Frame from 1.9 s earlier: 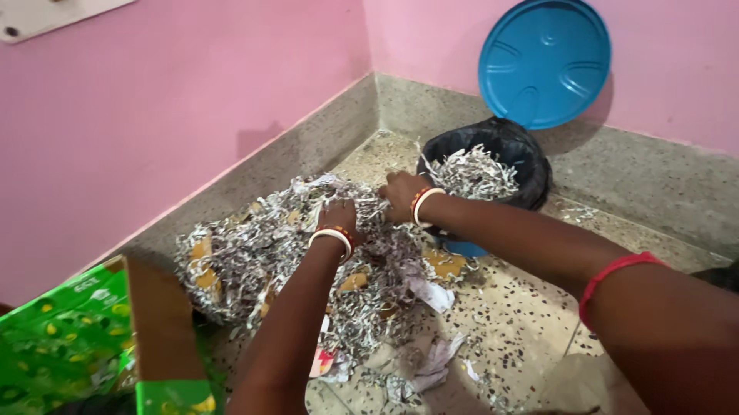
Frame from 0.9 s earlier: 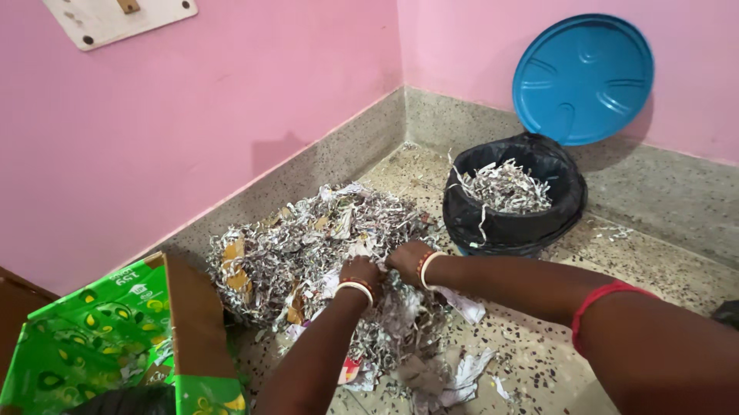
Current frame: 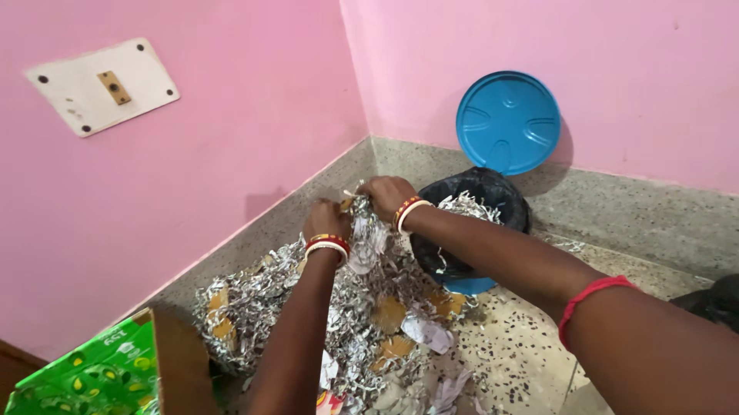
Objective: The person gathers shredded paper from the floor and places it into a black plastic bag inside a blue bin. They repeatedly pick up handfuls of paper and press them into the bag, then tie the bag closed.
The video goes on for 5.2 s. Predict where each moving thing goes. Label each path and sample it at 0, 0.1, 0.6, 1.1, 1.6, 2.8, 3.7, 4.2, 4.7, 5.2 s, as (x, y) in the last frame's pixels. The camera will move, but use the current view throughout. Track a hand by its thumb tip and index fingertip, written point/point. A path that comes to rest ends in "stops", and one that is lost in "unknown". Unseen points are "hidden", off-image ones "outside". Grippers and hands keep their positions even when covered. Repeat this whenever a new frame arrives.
shredded paper bunch with cardboard scrap: (364, 225) (369, 214) (420, 167) (457, 207) (457, 220) (466, 221) (466, 221) (466, 221) (466, 221) hidden
shredded paper bunch with white scrap: hidden hidden hidden hidden hidden hidden (323, 329) (327, 290) (362, 246) (417, 188)
left hand: (345, 213)/(340, 211) (349, 203)/(344, 202) (407, 164)/(403, 166) (455, 220)/(448, 216) (457, 236)/(448, 240) (333, 322)/(314, 294) (325, 338)/(312, 319) (313, 288)/(312, 285) (343, 235)/(338, 227) (406, 194)/(401, 178)
right hand: (374, 197)/(360, 193) (381, 186)/(364, 182) (435, 146)/(414, 139) (466, 210)/(447, 195) (465, 241)/(456, 236) (357, 301)/(340, 280) (335, 316)/(329, 313) (332, 274)/(324, 271) (361, 224)/(347, 213) (420, 174)/(411, 168)

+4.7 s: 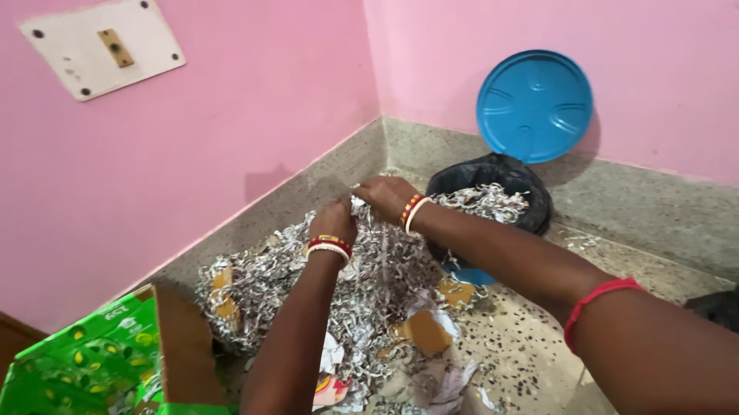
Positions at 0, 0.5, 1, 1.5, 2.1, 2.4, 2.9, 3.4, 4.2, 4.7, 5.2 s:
shredded paper bunch with white scrap: (372, 228) (433, 171) (481, 199) (477, 205) (484, 204) (484, 204) (484, 204) (484, 204) (484, 204) hidden hidden
handful of grey-white shredded paper: hidden hidden hidden hidden hidden hidden hidden (372, 291) (382, 201) (434, 154) (460, 206)
left hand: (352, 217)/(348, 208) (421, 178)/(417, 161) (476, 211)/(463, 186) (470, 226)/(463, 223) (405, 241)/(393, 217) (377, 283)/(363, 260) (375, 328)/(366, 293) (372, 305)/(370, 283) (367, 208)/(369, 196) (437, 169)/(422, 145) (467, 210)/(461, 199)
right hand: (372, 206)/(358, 194) (437, 157)/(428, 151) (487, 192)/(475, 184) (493, 231)/(475, 228) (423, 229)/(413, 222) (402, 274)/(387, 255) (399, 323)/(369, 291) (382, 295)/(377, 291) (392, 192)/(380, 186) (446, 154)/(434, 138) (465, 211)/(458, 201)

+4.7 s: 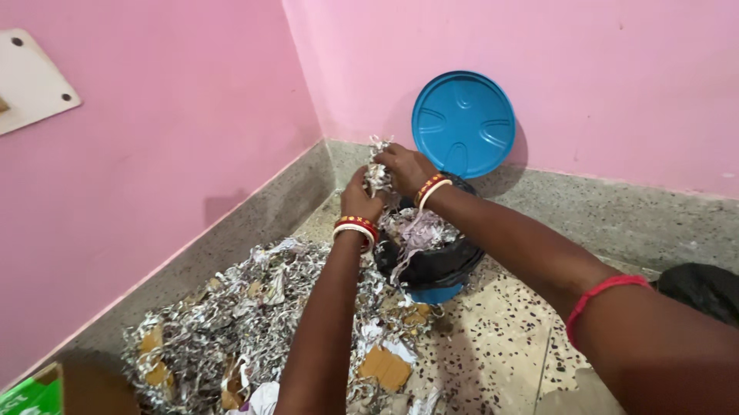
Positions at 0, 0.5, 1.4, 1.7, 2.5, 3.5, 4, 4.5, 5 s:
handful of grey-white shredded paper: (379, 176) (413, 224) (435, 220) (435, 220) (435, 220) (435, 220) (435, 220) hidden hidden
shredded paper bunch with lilac scrap: hidden hidden hidden hidden (277, 403) (271, 304) (323, 214) (399, 198) (424, 215)
left hand: (383, 191)/(367, 168) (418, 228)/(412, 217) (386, 237)/(373, 218) (342, 273)/(323, 248) outside/(258, 373) (270, 302)/(263, 289) (322, 215)/(315, 194) (396, 204)/(388, 176) (427, 238)/(421, 224)
right hand: (390, 176)/(376, 161) (418, 228)/(411, 219) (384, 227)/(380, 217) (342, 265)/(332, 250) (298, 410)/(273, 381) (276, 309)/(256, 291) (337, 207)/(317, 196) (409, 192)/(397, 179) (436, 244)/(424, 216)

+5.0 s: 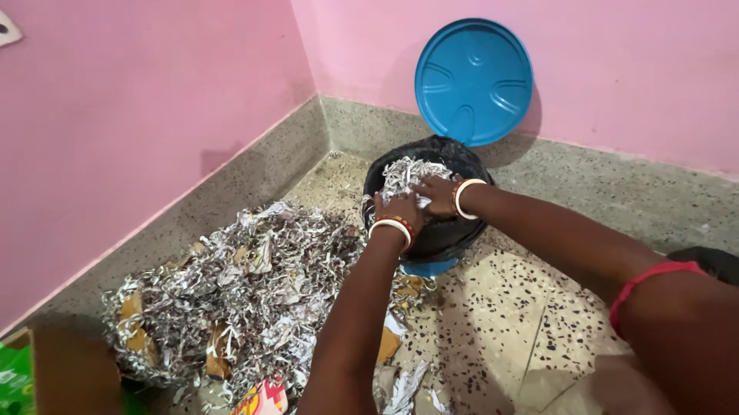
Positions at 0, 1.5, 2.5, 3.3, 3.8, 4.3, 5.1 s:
bunch of crumpled white paper scraps: hidden (353, 394) (313, 366) (315, 194) (410, 184) (422, 201) (436, 202)
left hand: (416, 209)/(410, 193) (324, 391)/(312, 348) (322, 380)/(312, 359) (321, 210)/(306, 175) (413, 199)/(399, 174) (420, 216)/(411, 218) (358, 252)/(339, 219)
right hand: (426, 215)/(413, 185) (381, 383)/(335, 347) (335, 371)/(322, 359) (341, 197)/(315, 181) (420, 204)/(404, 171) (434, 228)/(422, 212) (368, 215)/(360, 203)

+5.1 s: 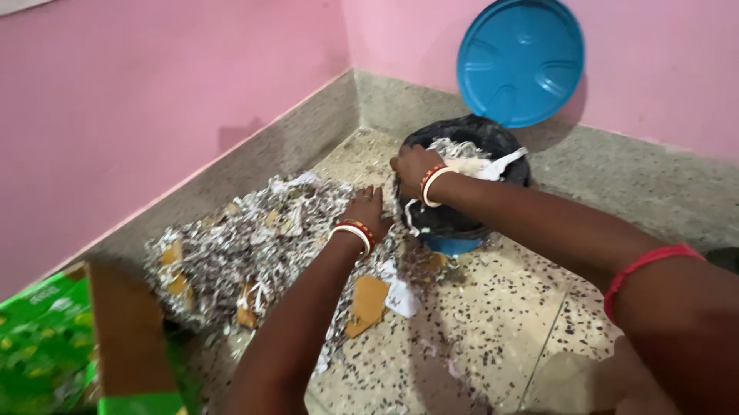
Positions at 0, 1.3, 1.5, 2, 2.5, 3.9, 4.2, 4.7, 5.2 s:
paper bunch with pink printed wrapper: hidden (304, 366) (303, 340) (314, 256) (364, 153) (446, 186) (452, 186) (447, 174) (447, 174)
left hand: (393, 221)/(377, 188) (299, 379)/(295, 355) (296, 351)/(298, 336) (315, 258)/(308, 236) (364, 164)/(341, 127) (451, 191)/(446, 190) (456, 193)/(450, 194) (419, 197)/(407, 178) (335, 269)/(317, 242)
right hand: (408, 185)/(400, 173) (310, 359)/(298, 351) (313, 328)/(305, 330) (332, 238)/(324, 230) (375, 131)/(361, 123) (468, 205)/(462, 200) (469, 208)/(464, 203) (437, 173)/(437, 170) (355, 244)/(347, 233)

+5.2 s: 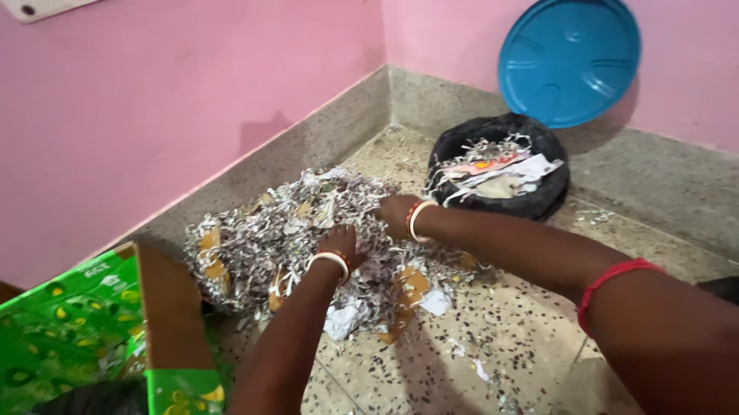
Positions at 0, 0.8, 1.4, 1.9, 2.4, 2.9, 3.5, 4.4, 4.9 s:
tangled clump of shredded paper: hidden (343, 310) (344, 310) (338, 230) (394, 160) (493, 92) (492, 160) (484, 157) (484, 157)
left hand: (367, 255)/(351, 228) (350, 331)/(334, 306) (344, 322)/(339, 308) (338, 237)/(331, 219) (384, 164)/(377, 147) (474, 117)/(459, 86) (496, 191)/(486, 185) (463, 183)/(458, 163) (389, 275)/(384, 250)
right hand: (389, 232)/(382, 221) (364, 320)/(329, 282) (356, 319)/(338, 300) (348, 235)/(334, 218) (403, 163)/(386, 145) (499, 113)/(484, 88) (499, 193)/(489, 178) (485, 150)/(481, 150) (421, 260)/(411, 247)

